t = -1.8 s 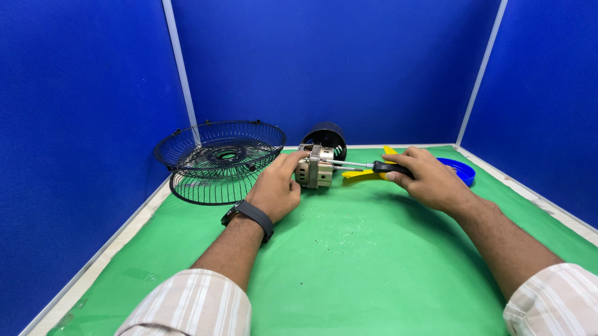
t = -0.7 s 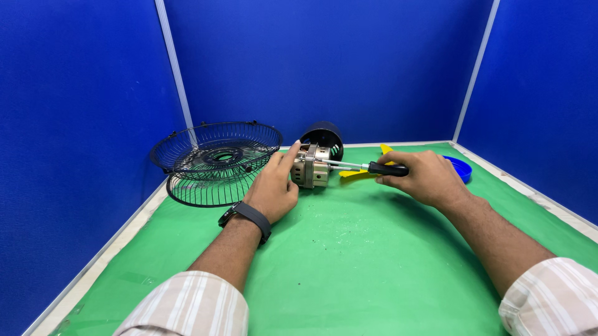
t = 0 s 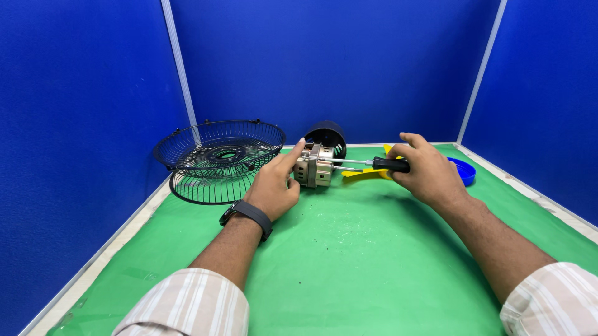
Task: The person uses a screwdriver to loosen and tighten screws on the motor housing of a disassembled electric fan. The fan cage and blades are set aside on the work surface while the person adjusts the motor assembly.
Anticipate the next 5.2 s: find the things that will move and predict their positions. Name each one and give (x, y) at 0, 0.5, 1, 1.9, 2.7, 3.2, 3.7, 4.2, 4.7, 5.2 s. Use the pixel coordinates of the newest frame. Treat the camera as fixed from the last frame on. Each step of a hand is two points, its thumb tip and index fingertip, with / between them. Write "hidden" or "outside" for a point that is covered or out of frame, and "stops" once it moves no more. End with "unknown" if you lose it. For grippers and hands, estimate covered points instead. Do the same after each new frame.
left hand: (290, 182)/(303, 141) (288, 186)/(303, 152) (289, 182)/(306, 154) (289, 188)/(304, 154) (292, 189)/(302, 155) (296, 189)/(293, 138) (289, 188)/(303, 153) (282, 189)/(297, 155) stops
right hand: (386, 172)/(390, 157) (386, 172)/(382, 158) (383, 180)/(383, 170) (378, 186)/(381, 174) (382, 174)/(386, 175) (377, 183)/(374, 165) (377, 184)/(377, 167) (382, 182)/(383, 171) (375, 182)/(377, 169) (384, 172)/(382, 166)

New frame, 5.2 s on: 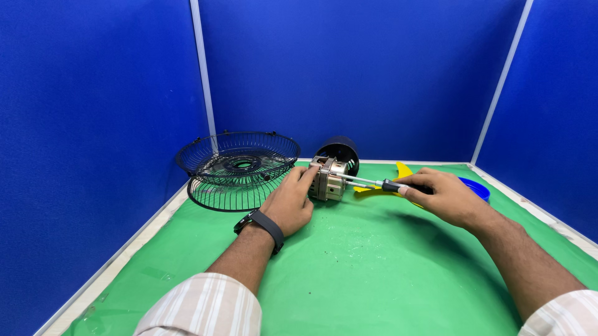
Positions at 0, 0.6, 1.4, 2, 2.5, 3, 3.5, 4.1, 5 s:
left hand: (304, 201)/(315, 166) (305, 199)/(313, 161) (298, 204)/(312, 165) (296, 200)/(313, 165) (296, 197)/(311, 169) (304, 196)/(315, 160) (302, 196)/(304, 148) (302, 200)/(315, 166) (317, 182)/(316, 177)
right hand: (400, 190)/(397, 183) (402, 188)/(399, 188) (402, 189)/(401, 186) (400, 191)/(402, 177) (400, 202)/(400, 187) (402, 200)/(400, 185) (395, 203)/(397, 189) (399, 188)/(398, 182) (405, 196)/(407, 192)

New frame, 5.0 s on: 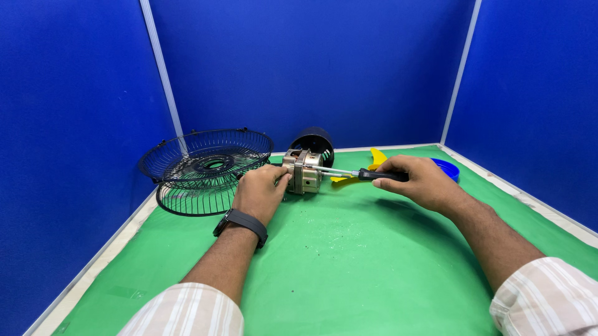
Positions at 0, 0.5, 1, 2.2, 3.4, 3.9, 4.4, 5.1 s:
black-handled screwdriver: (362, 175) (377, 168) (454, 156) (456, 171) (433, 170) (382, 190) (331, 209) (323, 213)
small metal screw: hidden (324, 155) (399, 141) hidden hidden hidden hidden hidden
left hand: (288, 177)/(287, 172) (276, 184)/(276, 181) (281, 196)/(279, 195) (277, 194)/(270, 196) (278, 189)/(270, 192) (306, 169)/(298, 170) (341, 190)/(334, 192) (333, 192)/(338, 187)
right hand: (376, 182)/(378, 178) (393, 178)/(394, 174) (469, 168)/(477, 162) (466, 177)/(478, 175) (444, 173)/(453, 172) (399, 184)/(404, 197) (331, 214)/(335, 200) (352, 185)/(354, 181)

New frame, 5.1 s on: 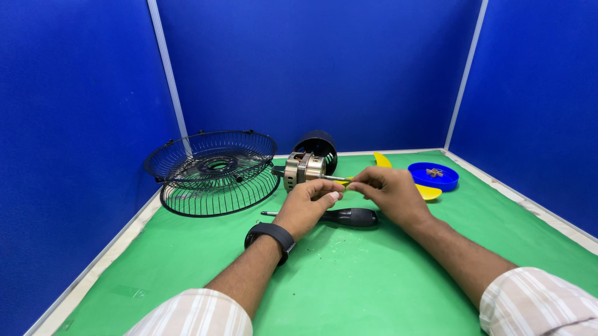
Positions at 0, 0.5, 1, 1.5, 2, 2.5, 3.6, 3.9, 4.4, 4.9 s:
black-handled screwdriver: (329, 216) (329, 216) (329, 216) (343, 212) (378, 174) (373, 171) (370, 180) stops
silver fan motor: (305, 171) (305, 171) (308, 173) (309, 172) (306, 176) (305, 175) (306, 184) stops
left hand: (336, 195)/(341, 191) (322, 188)/(329, 183) (303, 174)/(279, 150) (317, 167)/(290, 159) (307, 188)/(279, 155) (313, 199)/(291, 158) (297, 184)/(291, 171) stops
right hand: (355, 189)/(357, 185) (428, 180)/(437, 177) (346, 202)/(345, 196) (369, 220)/(365, 209) (397, 188)/(392, 179) (390, 186)/(382, 170) (389, 182)/(385, 178) (386, 183)/(386, 184) (381, 183)/(383, 189) (384, 182)/(381, 183)

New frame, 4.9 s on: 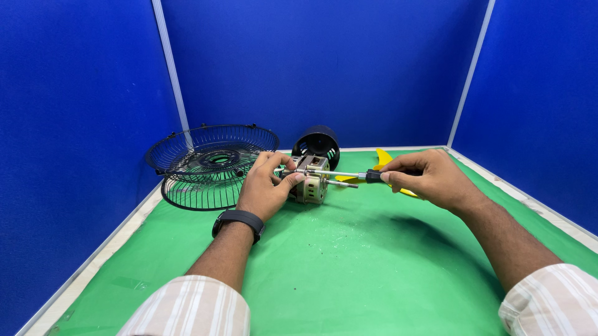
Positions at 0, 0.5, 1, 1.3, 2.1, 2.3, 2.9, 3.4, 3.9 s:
left hand: (302, 176)/(292, 170) (301, 175)/(291, 169) (301, 175)/(290, 169) (300, 176)/(290, 170) (303, 177)/(290, 172) (303, 176)/(290, 173) (303, 173)/(294, 168) (290, 178)/(300, 167) (285, 185)/(295, 158)
right hand: (387, 178)/(384, 180) (387, 177)/(383, 180) (386, 179)/(383, 181) (384, 177)/(381, 179) (383, 183)/(384, 183) (383, 183)/(386, 183) (372, 190)/(373, 176) (378, 189)/(383, 180) (377, 189)/(380, 180)

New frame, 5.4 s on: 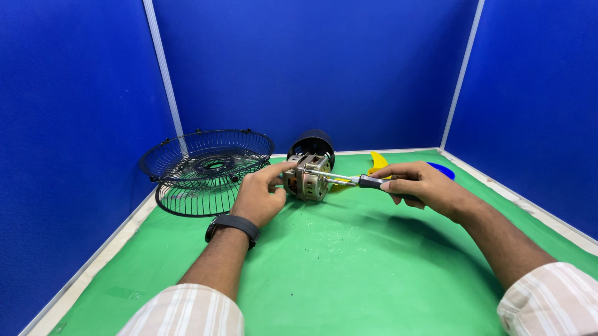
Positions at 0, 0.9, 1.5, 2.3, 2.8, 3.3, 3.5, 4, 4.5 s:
left hand: (279, 189)/(295, 159) (272, 192)/(296, 164) (274, 193)/(295, 164) (283, 192)/(299, 163) (279, 195)/(287, 156) (284, 202)/(295, 161) (287, 200)/(293, 156) (287, 194)/(297, 162) (284, 195)/(294, 166)
right hand: (384, 186)/(369, 180) (369, 190)/(376, 187) (368, 199)/(378, 191) (375, 201)/(380, 185) (371, 196)/(377, 185) (371, 190)/(373, 195) (368, 195)/(370, 182) (376, 193)/(375, 181) (372, 193)/(376, 184)

